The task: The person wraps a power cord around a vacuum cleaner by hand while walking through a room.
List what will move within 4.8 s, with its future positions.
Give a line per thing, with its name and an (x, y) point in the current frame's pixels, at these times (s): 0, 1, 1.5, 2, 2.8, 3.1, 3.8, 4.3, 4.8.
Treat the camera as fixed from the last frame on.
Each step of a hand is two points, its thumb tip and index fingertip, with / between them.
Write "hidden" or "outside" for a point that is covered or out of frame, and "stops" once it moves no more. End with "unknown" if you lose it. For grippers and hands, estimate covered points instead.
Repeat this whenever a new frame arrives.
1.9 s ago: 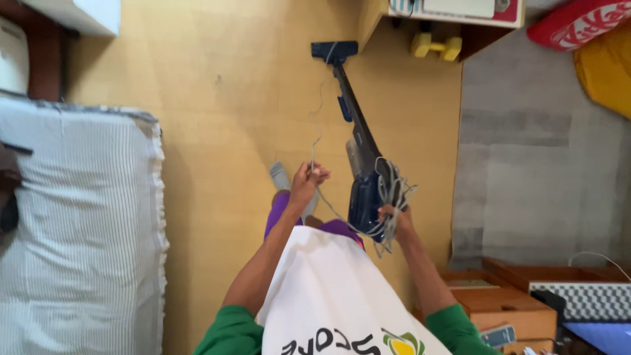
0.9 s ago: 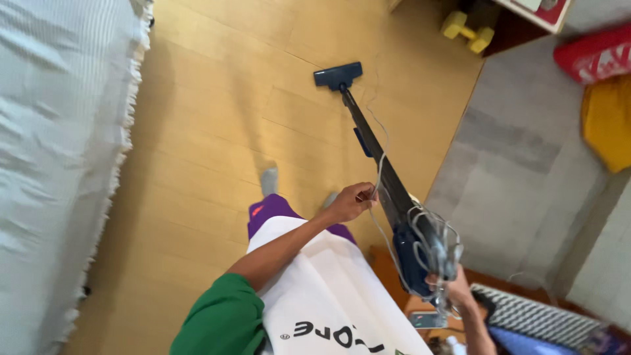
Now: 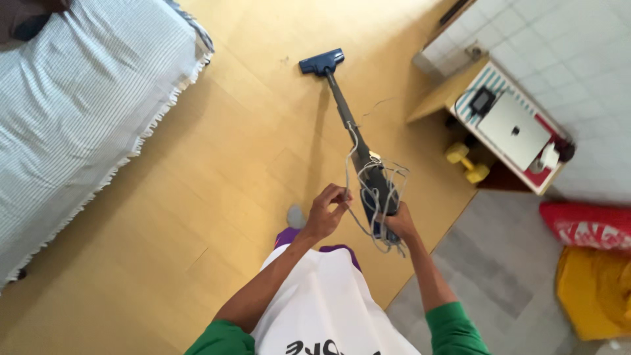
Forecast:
blue stick vacuum cleaner: (362, 158) (335, 16) outside (359, 55) (367, 134) (352, 127) (324, 22) outside outside
gray power cord: (380, 192) (345, 34) (349, 12) (386, 85) (396, 176) (375, 166) (321, 35) outside outside
left hand: (350, 201)/(349, 197) (329, 65)/(326, 65) (310, 33)/(308, 32) (338, 84)/(337, 84) (344, 152)/(343, 149) (322, 139)/(321, 137) (294, 27)/(294, 24) outside outside
right hand: (377, 215)/(379, 203) (340, 59)/(345, 53) (348, 45)/(352, 46) (385, 110)/(388, 109) (392, 200)/(396, 199) (368, 185)/(372, 181) (311, 70)/(315, 71) (288, 4)/(295, 7) outside

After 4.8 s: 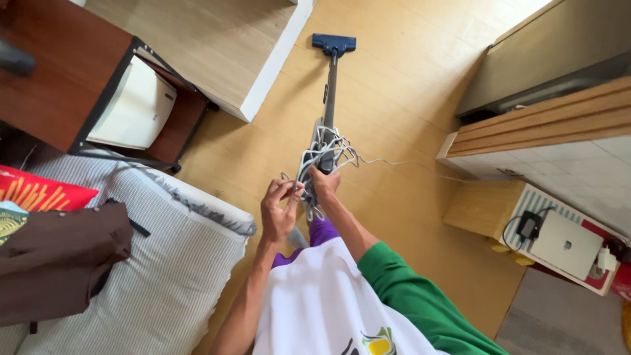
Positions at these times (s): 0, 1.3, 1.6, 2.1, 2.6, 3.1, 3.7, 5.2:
blue stick vacuum cleaner: (327, 128) (330, 146) (317, 148) (326, 104) (358, 8) outside (359, 55) outside
gray power cord: (325, 156) (333, 188) (319, 197) (323, 129) (357, 16) outside (366, 80) outside
left hand: (300, 190)/(300, 186) (272, 162)/(274, 160) (268, 164)/(273, 159) (279, 124)/(284, 115) (330, 13)/(332, 9) outside (325, 54)/(332, 49) outside
right hand: (312, 167)/(316, 168) (330, 204)/(334, 202) (310, 207)/(316, 205) (319, 148)/(320, 150) (338, 48)/(343, 51) (349, 21)/(354, 23) (351, 113)/(355, 115) outside

